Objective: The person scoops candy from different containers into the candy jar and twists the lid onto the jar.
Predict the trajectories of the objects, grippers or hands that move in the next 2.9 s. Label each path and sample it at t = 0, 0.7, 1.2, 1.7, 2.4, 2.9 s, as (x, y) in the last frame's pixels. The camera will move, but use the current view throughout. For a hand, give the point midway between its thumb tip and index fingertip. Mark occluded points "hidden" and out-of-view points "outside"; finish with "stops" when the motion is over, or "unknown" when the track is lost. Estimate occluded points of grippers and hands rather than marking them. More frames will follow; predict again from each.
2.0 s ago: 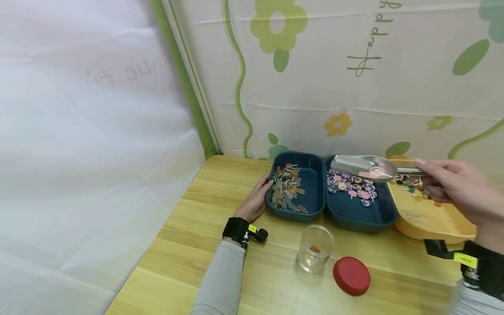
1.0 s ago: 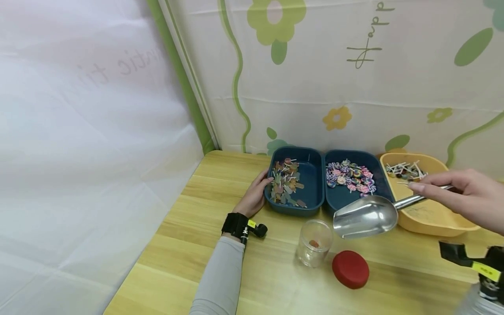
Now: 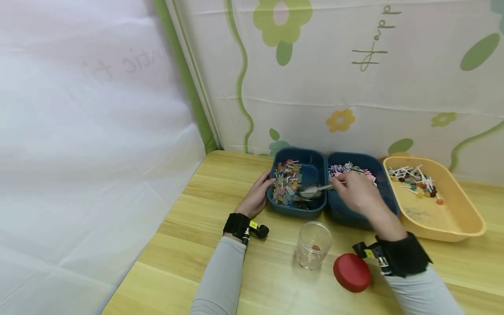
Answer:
metal scoop: (312, 192) (293, 190) (295, 183) (295, 183) (318, 162) (361, 167)
orange and pink lollipops: hidden (274, 190) (275, 182) (278, 182) (316, 164) (360, 170)
right hand: (336, 187) (327, 192) (326, 185) (326, 186) (365, 172) (414, 171)

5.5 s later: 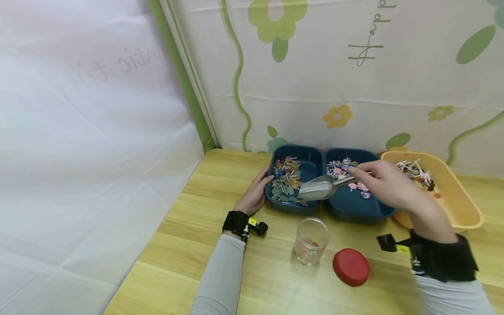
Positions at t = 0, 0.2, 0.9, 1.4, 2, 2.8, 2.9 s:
metal scoop: (320, 187) (315, 192) (304, 182) (296, 190) (290, 189) (298, 171) (302, 167)
pale orange lollipops: hidden hidden hidden (283, 192) (275, 192) (286, 172) (295, 169)
right hand: (358, 179) (337, 184) (333, 184) (328, 189) (321, 189) (333, 177) (338, 174)

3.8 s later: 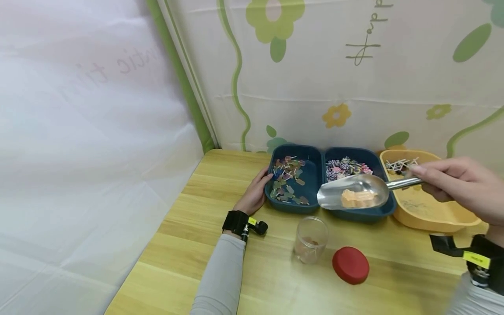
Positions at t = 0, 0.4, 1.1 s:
metal scoop: (359, 192) (357, 212) (337, 191)
pale orange lollipops: (358, 198) (337, 220) hidden
right hand: (419, 179) (410, 190) (387, 180)

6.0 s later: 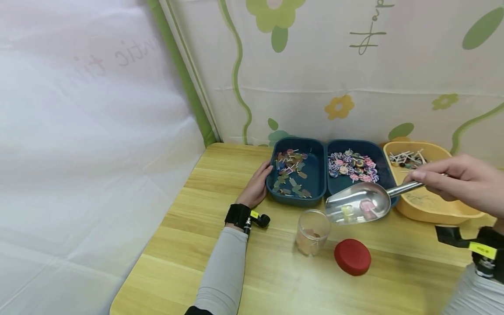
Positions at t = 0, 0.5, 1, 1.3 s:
metal scoop: (363, 202) (363, 205) (362, 199) (343, 182)
right hand: (417, 180) (416, 181) (414, 178) (400, 174)

